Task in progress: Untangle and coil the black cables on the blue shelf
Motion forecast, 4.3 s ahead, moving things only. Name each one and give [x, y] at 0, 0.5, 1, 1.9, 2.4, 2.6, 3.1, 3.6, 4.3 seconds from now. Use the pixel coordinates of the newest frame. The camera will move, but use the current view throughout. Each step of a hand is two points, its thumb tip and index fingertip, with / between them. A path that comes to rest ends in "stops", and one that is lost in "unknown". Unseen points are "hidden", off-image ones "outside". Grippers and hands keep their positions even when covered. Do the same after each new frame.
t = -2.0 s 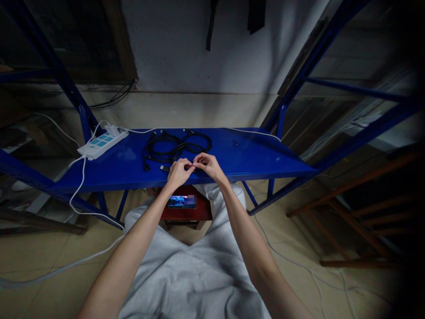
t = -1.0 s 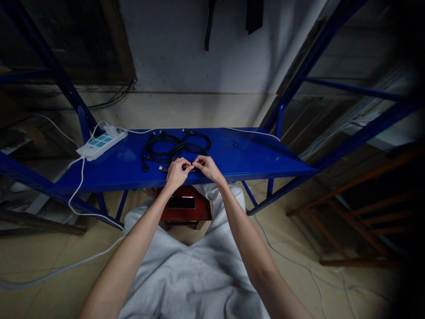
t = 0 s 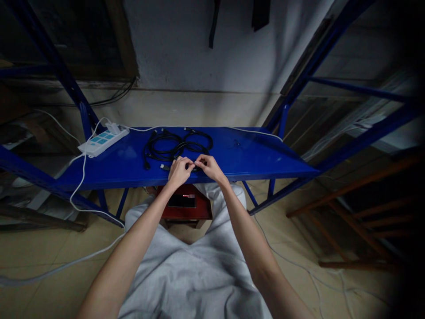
coiled black cable: [186, 159] [187, 159] [186, 159] [187, 159] [190, 159] [190, 162] [173, 147] [148, 154] [114, 164]
left hand: [194, 165]/[194, 167] [195, 166]/[194, 168] [194, 166]/[194, 168] [194, 166]/[194, 168] [194, 172]/[192, 169] [192, 176]/[188, 174] [184, 162]/[174, 162] unknown
right hand: [194, 162]/[197, 165] [193, 160]/[196, 165] [193, 162]/[195, 163] [195, 163]/[197, 165] [217, 153]/[215, 151] [221, 156]/[216, 153] [225, 153]/[222, 155] [224, 153]/[222, 152] [222, 153]/[222, 148]

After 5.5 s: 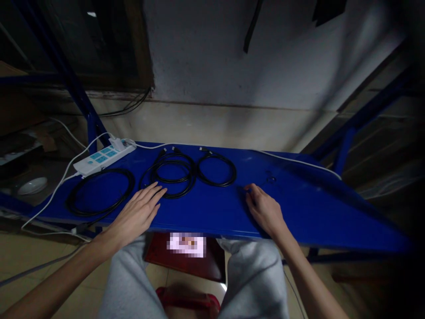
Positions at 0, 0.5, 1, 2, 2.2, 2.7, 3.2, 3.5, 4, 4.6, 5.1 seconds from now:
coiled black cable: [170, 178] [171, 178] [173, 182] [203, 171] [199, 176] [200, 172] [202, 186] [198, 156] [206, 140] [200, 176] [209, 179]
left hand: [158, 204]/[167, 190] [188, 192]/[184, 193] [191, 193]/[182, 195] [192, 148]/[173, 155] [188, 158]/[171, 165] [199, 164]/[180, 164] [173, 147]/[154, 146] [205, 136]/[186, 135] [190, 153]/[182, 152] [199, 194]/[192, 198] [214, 206]/[202, 207]
right hand: [248, 194]/[245, 190] [250, 195]/[245, 191] [249, 196]/[244, 192] [243, 151]/[228, 171] [234, 158]/[220, 176] [211, 154]/[232, 168] [279, 205]/[277, 216] [234, 158]/[217, 161] [222, 158]/[225, 164] [215, 188]/[213, 190] [281, 185]/[276, 177]

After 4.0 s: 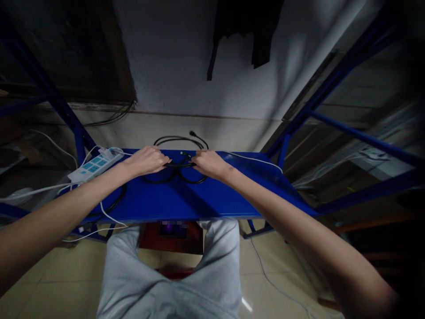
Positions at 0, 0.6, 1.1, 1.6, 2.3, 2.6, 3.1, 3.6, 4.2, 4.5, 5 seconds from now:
coiled black cable: [181, 152] [180, 177] [187, 179] [182, 183] [180, 186] [180, 186] [180, 187] [179, 185] [176, 183] stops
left hand: [168, 165]/[162, 165] [180, 191]/[174, 194] [190, 199]/[181, 200] [184, 199]/[181, 201] [185, 200]/[179, 202] [184, 200]/[179, 203] [181, 200]/[182, 199] [183, 201]/[181, 201] [175, 195]/[174, 196] [179, 199]/[183, 193] [187, 196]/[185, 195]
right hand: [192, 166]/[194, 169] [191, 186]/[190, 187] [236, 179]/[234, 174] [238, 179]/[239, 181] [234, 181]/[235, 183] [229, 183]/[227, 184] [190, 184]/[190, 184] [199, 194]/[192, 195] [188, 197]/[186, 194] [187, 194]/[184, 196] [190, 194]/[185, 195]

